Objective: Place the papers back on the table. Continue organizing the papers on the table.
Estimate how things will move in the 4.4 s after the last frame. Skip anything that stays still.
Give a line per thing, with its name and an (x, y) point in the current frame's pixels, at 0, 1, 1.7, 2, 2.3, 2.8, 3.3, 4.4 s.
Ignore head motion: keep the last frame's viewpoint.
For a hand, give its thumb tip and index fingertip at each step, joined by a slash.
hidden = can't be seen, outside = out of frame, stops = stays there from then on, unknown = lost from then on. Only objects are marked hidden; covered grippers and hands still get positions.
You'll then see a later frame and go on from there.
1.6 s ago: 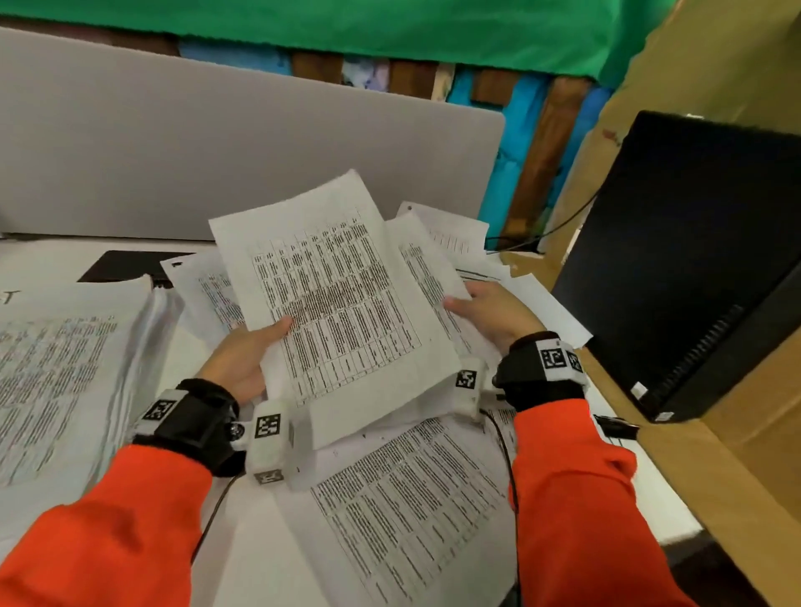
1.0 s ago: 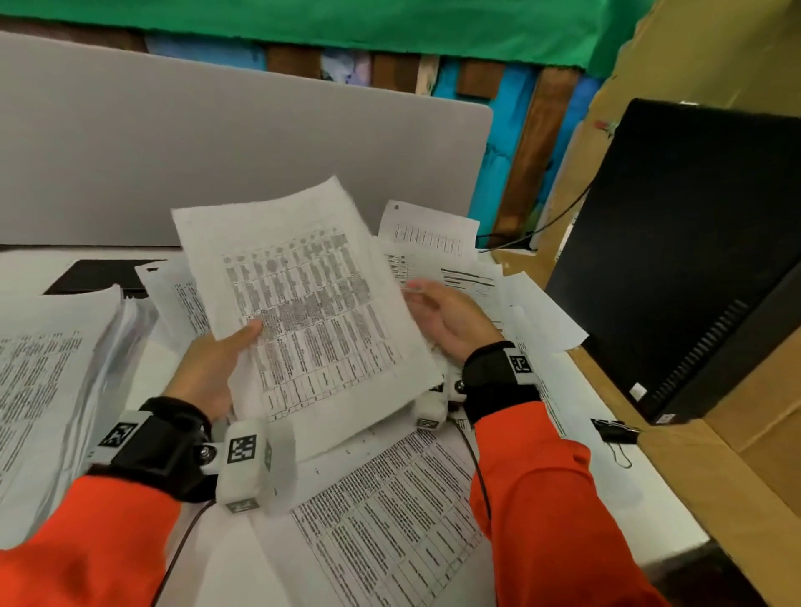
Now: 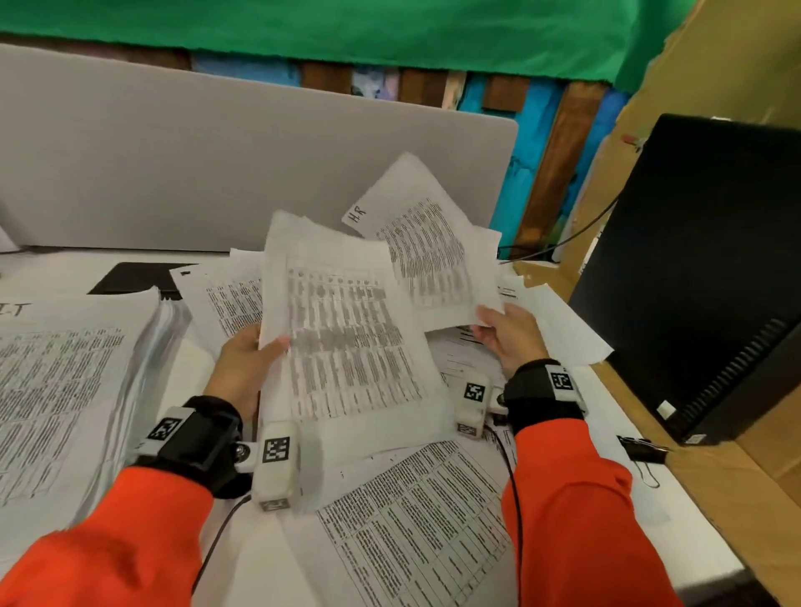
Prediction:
bunch of printed table sheets: (348, 340) (321, 338) (328, 337) (338, 343) (342, 348) (361, 354) (353, 346) (264, 286)
left hand: (289, 334)/(292, 327) (267, 342)/(261, 330) (260, 342)/(264, 327) (267, 343)/(274, 329) (270, 343)/(281, 333) (276, 344)/(296, 338) (307, 349)/(307, 336) (254, 327)/(251, 328)
right hand: (483, 306)/(482, 297) (429, 313)/(436, 309) (509, 320)/(533, 322) (515, 299)/(523, 289) (490, 288)/(485, 278) (472, 325)/(466, 319) (413, 328)/(416, 311) (523, 336)/(524, 336)

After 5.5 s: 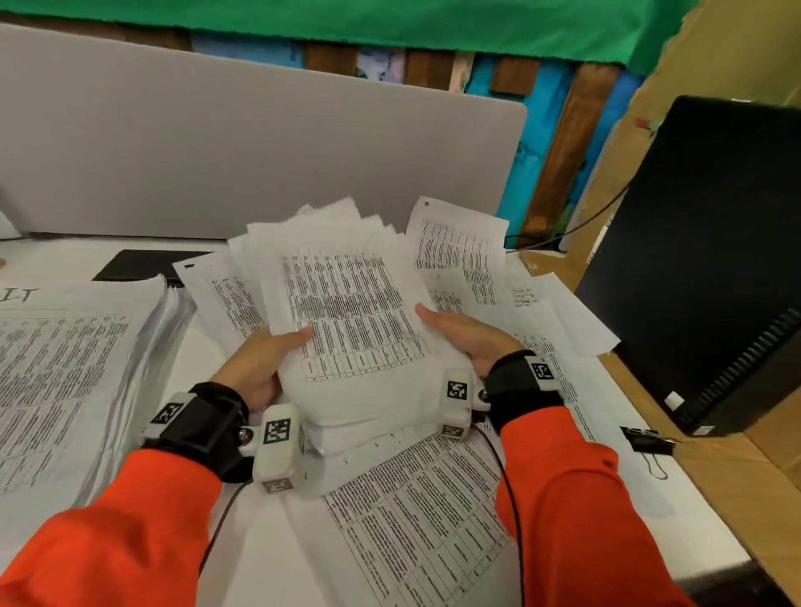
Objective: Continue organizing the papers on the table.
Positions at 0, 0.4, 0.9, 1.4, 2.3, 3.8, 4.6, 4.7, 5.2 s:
bunch of printed table sheets: (350, 319) (358, 278) (404, 130) (376, 222) outside outside stops
bunch of sheets marked ADMIN: hidden hidden hidden hidden hidden (342, 353) (344, 316) (344, 320) (358, 271)
left hand: (313, 333)/(321, 328) (314, 314)/(265, 255) (299, 141)/(293, 124) (332, 123)/(313, 106) outside/(5, 68) (269, 337)/(274, 350) (259, 323)/(255, 301) (275, 339)/(280, 320) (296, 318)/(315, 304)
right hand: (405, 306)/(410, 318) (412, 311)/(412, 289) (462, 170)/(473, 146) (412, 174)/(430, 149) (52, 401)/(74, 408) (587, 292)/(587, 294) (416, 325)/(417, 317) (409, 341)/(408, 333) (418, 314)/(412, 301)

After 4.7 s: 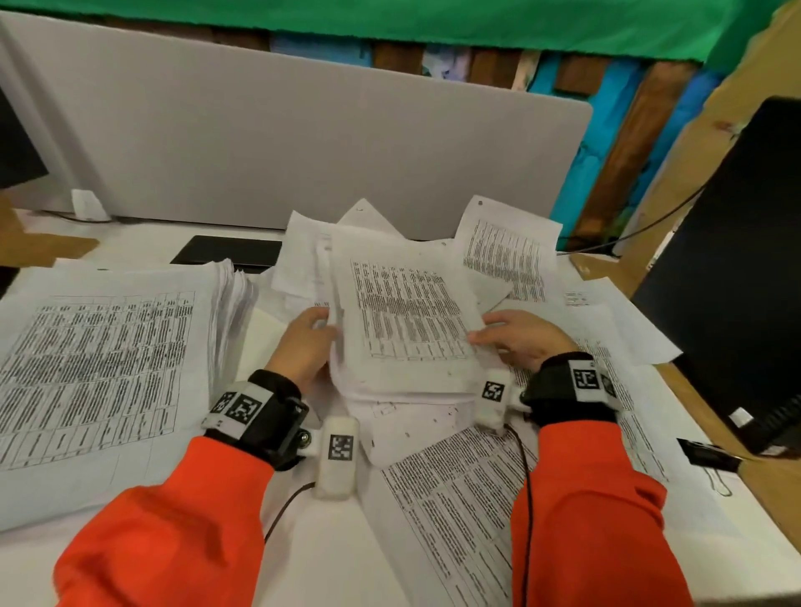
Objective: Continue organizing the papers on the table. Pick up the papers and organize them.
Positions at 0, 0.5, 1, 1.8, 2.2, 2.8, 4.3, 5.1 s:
bunch of sheets marked ADMIN: (403, 313) (421, 266) (443, 248) (419, 220) (342, 254) (356, 269) (426, 340) (416, 331)
printed table sheet: (457, 516) (457, 516) (457, 516) (457, 516) (445, 502) hidden hidden hidden
left hand: (339, 327)/(345, 309) (363, 308)/(381, 296) (344, 280)/(368, 286) (367, 285)/(362, 266) (324, 278)/(308, 266) (332, 299)/(325, 294) (337, 309)/(353, 320) (363, 332)/(362, 339)
right hand: (464, 338)/(462, 330) (476, 312)/(469, 298) (475, 309)/(469, 293) (450, 274)/(451, 250) (463, 401)/(476, 386) (544, 276)/(531, 282) (524, 298)/(512, 284) (544, 288)/(569, 264)

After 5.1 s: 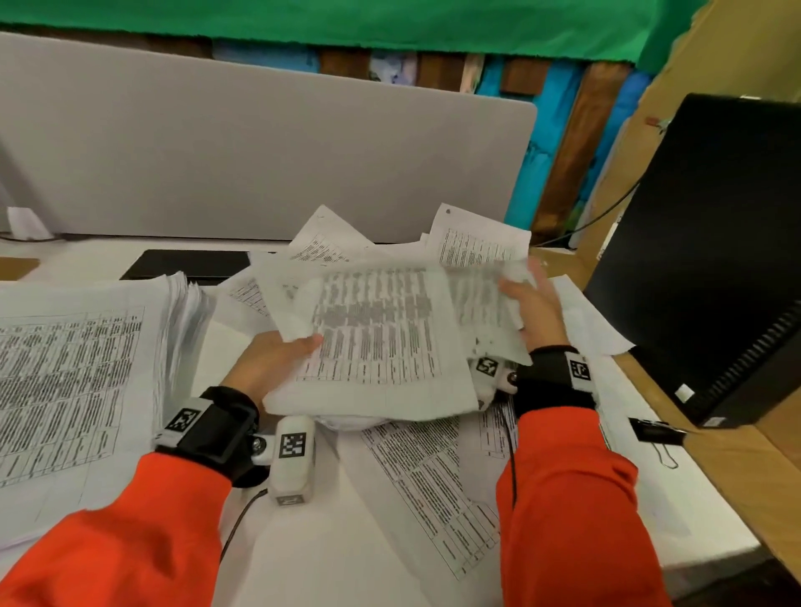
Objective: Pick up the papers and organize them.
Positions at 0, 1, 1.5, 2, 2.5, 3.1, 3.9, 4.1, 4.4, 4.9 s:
bunch of sheets marked ADMIN: (376, 332) (366, 326) (352, 332) (385, 189) (358, 249) (351, 237) (97, 372) (70, 377) stops
bunch of printed sheets with Admin page: hidden hidden hidden hidden hidden hidden (411, 440) (422, 443) (441, 448) (384, 264)
left hand: (322, 337)/(321, 344) (290, 325)/(308, 324) (316, 335)/(303, 315) (286, 177)/(245, 128) (261, 144)/(255, 120) (266, 312)/(253, 295) outside (255, 418)/(259, 424) (392, 444)/(386, 433) (323, 253)/(325, 242)
right hand: (498, 282)/(521, 258) (488, 300)/(483, 289) (415, 338)/(429, 317) (462, 177)/(467, 153) (387, 187)/(399, 159) (340, 343)/(368, 316) (427, 444)/(469, 408) (435, 438)/(478, 425) (483, 431)/(477, 408) (508, 249)/(496, 203)

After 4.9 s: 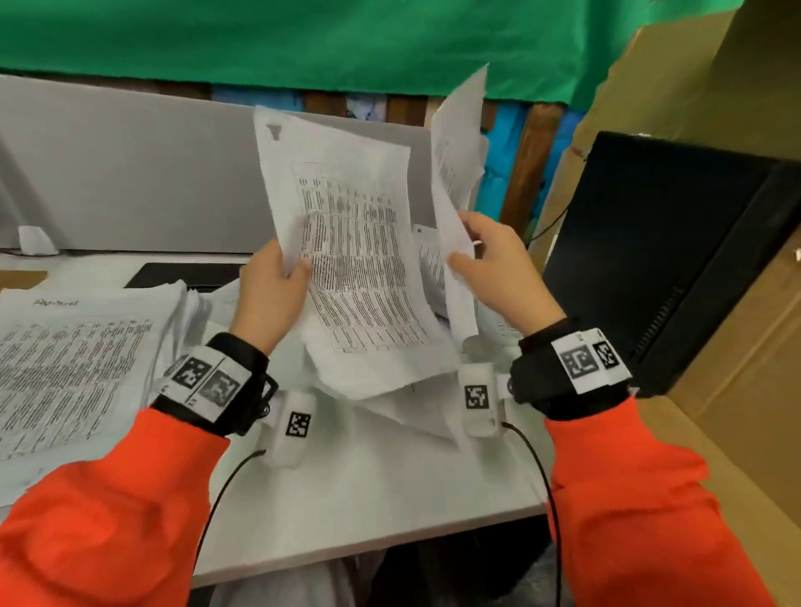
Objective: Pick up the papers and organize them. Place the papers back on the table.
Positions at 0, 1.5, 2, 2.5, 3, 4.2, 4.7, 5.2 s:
bunch of printed sheets with Admin page: (357, 263) (264, 244) (346, 288) (355, 296) (323, 279) (344, 327) (360, 325) (344, 310)
left hand: (309, 255)/(311, 247) (276, 283)/(253, 258) (316, 307)/(312, 277) (291, 298)/(299, 278) (283, 303)/(280, 290) (305, 333)/(319, 320) (319, 323)/(320, 309) (297, 333)/(299, 308)
right hand: (450, 249)/(441, 215) (451, 327)/(483, 317) (494, 298)/(493, 290) (440, 332)/(418, 307) (457, 312)/(462, 336) (469, 267)/(461, 264) (423, 300)/(426, 300) (469, 314)/(474, 316)

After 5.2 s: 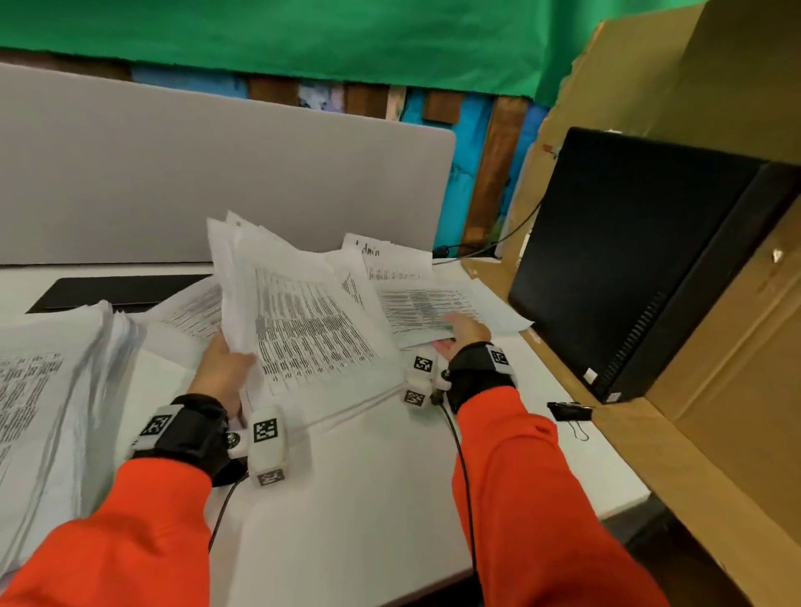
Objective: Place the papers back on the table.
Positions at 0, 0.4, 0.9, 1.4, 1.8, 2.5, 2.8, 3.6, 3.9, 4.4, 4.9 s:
bunch of printed sheets with Admin page: (307, 325) (319, 325) (337, 330) (285, 289) (233, 275) (290, 326) (293, 316) (151, 255) (189, 266) (265, 296) (333, 339)
printed sheet marked Admin: (394, 265) (394, 265) (394, 265) (400, 294) (403, 288) (340, 304) hidden hidden hidden hidden hidden
left hand: (253, 357)/(253, 327) (254, 356)/(257, 336) (264, 320)/(280, 321) (242, 330)/(236, 307) (215, 326)/(196, 309) (228, 322)/(242, 323) (253, 346)/(244, 318) (165, 316)/(130, 295) (179, 319)/(152, 299) (228, 334)/(228, 320) (286, 358)/(280, 326)
right hand: (444, 321)/(449, 323) (509, 224)/(503, 215) (384, 307)/(383, 300) (436, 322)/(475, 313) (427, 330)/(432, 330) (384, 323)/(380, 316) (340, 324)/(343, 327) (336, 283)/(344, 288) (359, 329)/(381, 315) (401, 319)/(409, 310) (368, 347)/(383, 347)

